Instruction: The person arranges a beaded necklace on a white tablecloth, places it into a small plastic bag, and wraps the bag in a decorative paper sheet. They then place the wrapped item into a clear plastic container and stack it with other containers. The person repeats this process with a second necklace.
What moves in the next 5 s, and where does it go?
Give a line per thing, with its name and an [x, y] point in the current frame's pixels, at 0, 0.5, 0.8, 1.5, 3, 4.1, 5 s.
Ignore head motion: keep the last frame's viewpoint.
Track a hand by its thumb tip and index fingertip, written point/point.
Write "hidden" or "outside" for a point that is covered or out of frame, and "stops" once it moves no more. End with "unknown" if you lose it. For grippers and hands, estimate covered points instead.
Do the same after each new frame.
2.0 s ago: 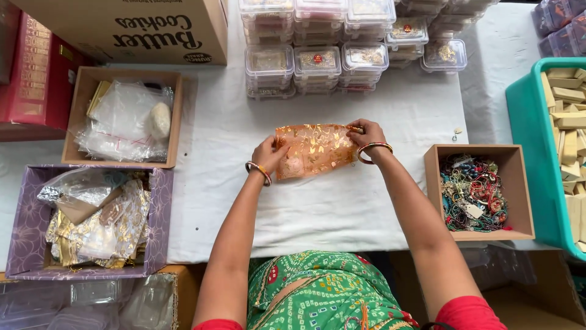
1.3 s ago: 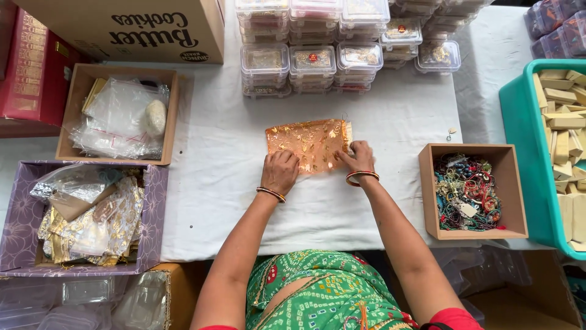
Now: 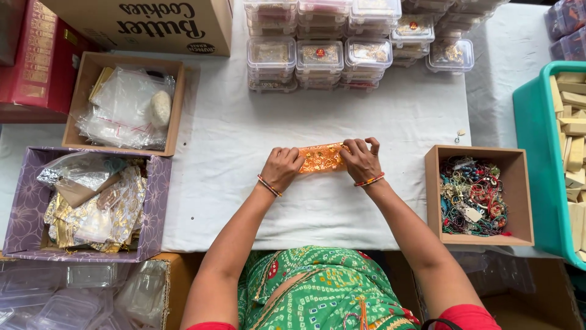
orange and gold decorative wrapper: [321, 158] [316, 163] [325, 159] [322, 169] [323, 172] [330, 187] [334, 173]
left hand: [307, 169]/[296, 162] [298, 182]/[302, 163] [300, 172]/[302, 159] [313, 175]/[313, 168] [311, 167]/[316, 153] [315, 165]/[324, 166] [326, 186]/[328, 180]
right hand: [348, 152]/[344, 153] [352, 164]/[348, 163] [361, 151]/[359, 149] [342, 157]/[334, 140] [327, 205]/[324, 201] [346, 178]/[344, 172] [340, 159]/[345, 145]

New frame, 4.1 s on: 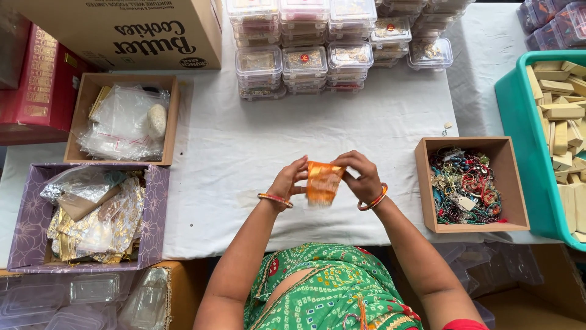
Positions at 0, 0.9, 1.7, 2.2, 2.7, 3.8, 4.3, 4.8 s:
orange and gold decorative wrapper: [322, 182] [327, 170] [319, 186] [320, 190] [314, 180] [317, 166] [319, 166] [320, 169]
left hand: [307, 161]/[316, 162] [320, 183]/[322, 177] [316, 168]/[321, 165] [319, 180]/[316, 176] [312, 162]/[312, 164] [173, 287]/[150, 292] [185, 317]/[161, 311] [169, 294]/[154, 284]
right hand: [337, 171]/[334, 165] [332, 156]/[336, 143] [332, 182]/[329, 176] [326, 178]/[324, 174] [321, 166]/[319, 160] [329, 159]/[331, 156] stops

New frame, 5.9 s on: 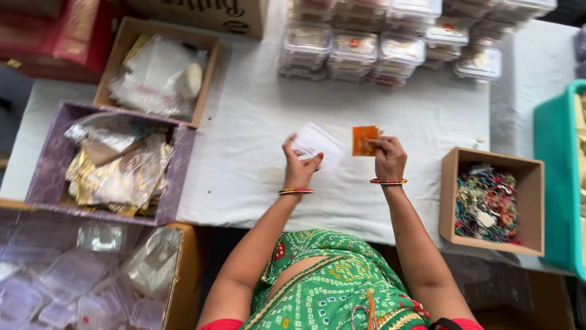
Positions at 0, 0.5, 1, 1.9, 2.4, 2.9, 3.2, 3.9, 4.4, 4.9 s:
orange and gold decorative wrapper: [364, 140] [364, 137] [364, 115] [332, 158] [329, 160] [331, 160] [331, 158] [338, 160] [334, 163] [330, 180]
clear plastic container with hinged lid: [318, 147] [338, 157] [339, 158] [336, 158] [335, 159] [336, 159] [335, 158] [338, 160] [335, 161] [330, 178]
left hand: [324, 158]/[295, 136] [322, 174]/[330, 136] [323, 173]/[320, 143] [323, 177]/[330, 133] [324, 160]/[328, 148] [328, 157]/[328, 149] [328, 154]/[323, 146] [332, 183]/[334, 147] [327, 168]/[329, 145] [323, 174]/[328, 159]
right hand: [378, 147]/[370, 141] [373, 153]/[371, 148] [362, 131]/[366, 128] [341, 151]/[337, 146] [338, 152]/[340, 152] [340, 161]/[338, 150] [337, 161]/[339, 149] [340, 176]/[351, 154] [346, 168]/[350, 149] [344, 176]/[342, 166]

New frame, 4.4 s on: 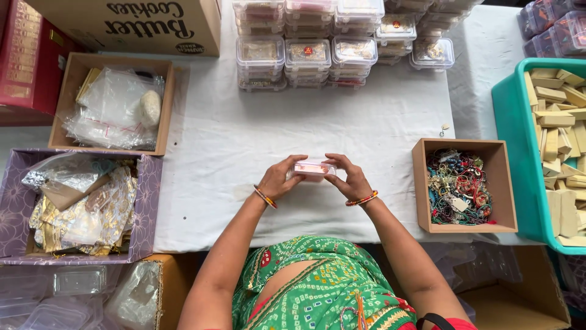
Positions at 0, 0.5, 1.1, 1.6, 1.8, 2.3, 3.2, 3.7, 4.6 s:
orange and gold decorative wrapper: [313, 171] [312, 189] [316, 181] [312, 162] [312, 159] [312, 160] [366, 115] [395, 92] [407, 16]
clear plastic container with hinged lid: [314, 170] [312, 187] [316, 180] [312, 162] [312, 158] [313, 165] [298, 171] [396, 91] [406, 17]
left hand: [306, 177]/[305, 154] [303, 184]/[307, 169] [305, 184]/[312, 165] [305, 198]/[311, 172] [307, 195]/[311, 172] [301, 188]/[300, 150] [304, 189]/[284, 144] [305, 183]/[297, 158] [297, 178]/[295, 168]
right hand: [326, 175]/[327, 156] [326, 182]/[323, 173] [332, 175]/[329, 169] [318, 188]/[325, 163] [311, 188]/[332, 157] [295, 199]/[302, 161] [286, 163]/[290, 136] [395, 108]/[396, 81] [404, 51]/[413, 18]

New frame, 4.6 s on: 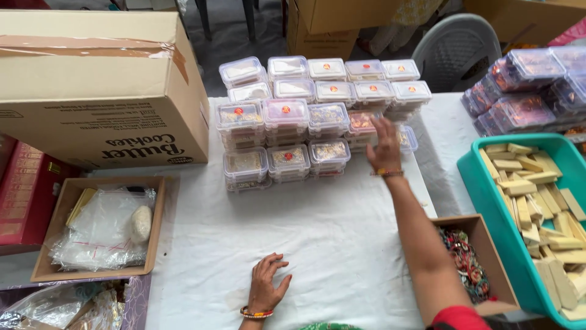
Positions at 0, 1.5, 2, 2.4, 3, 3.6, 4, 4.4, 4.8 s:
pale beaded necklace with tag: hidden [451, 235] [453, 230] [353, 256] [291, 250] [283, 243] [285, 249] [274, 250] [275, 251]
left hand: [289, 277]/[286, 266] [289, 275]/[287, 265] [288, 275]/[286, 266] [322, 270]/[313, 236] [261, 254]/[260, 247] [266, 273]/[264, 252] [268, 258]/[260, 257] [261, 259]/[253, 247] [252, 255]/[247, 242]
right hand: [367, 147]/[368, 124] [442, 241]/[443, 237] [475, 216]/[472, 217] [364, 248]/[358, 247] [327, 246]/[327, 240] [329, 257]/[320, 251] [311, 250]/[306, 242] [311, 244]/[309, 237] [314, 253]/[311, 252]

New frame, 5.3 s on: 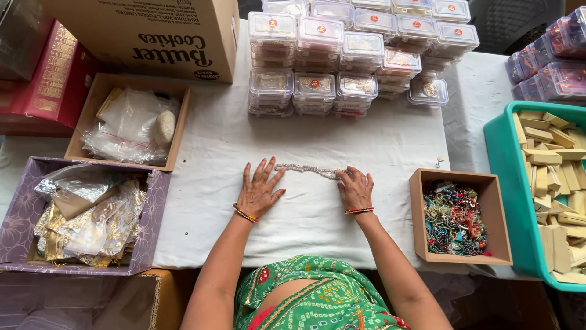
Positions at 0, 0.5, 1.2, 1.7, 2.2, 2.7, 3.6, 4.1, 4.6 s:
pale beaded necklace with tag: [307, 169] [312, 170] [296, 180] [286, 172] [276, 169] [281, 170] [297, 167] [289, 174] [285, 174]
left hand: [285, 191]/[284, 169] [284, 192]/[287, 171] [265, 182]/[263, 173] [249, 181]/[248, 166] [255, 189]/[256, 164] [256, 190]/[257, 165] [273, 181]/[269, 176] [260, 178]/[261, 172] [268, 187]/[267, 174]
right hand: [342, 184]/[338, 174] [341, 181]/[347, 182] [336, 181]/[331, 178] [333, 179]/[322, 176] [271, 196]/[278, 166] [307, 182]/[320, 158] [312, 179]/[320, 175] [306, 181]/[313, 169] [303, 185]/[309, 176]

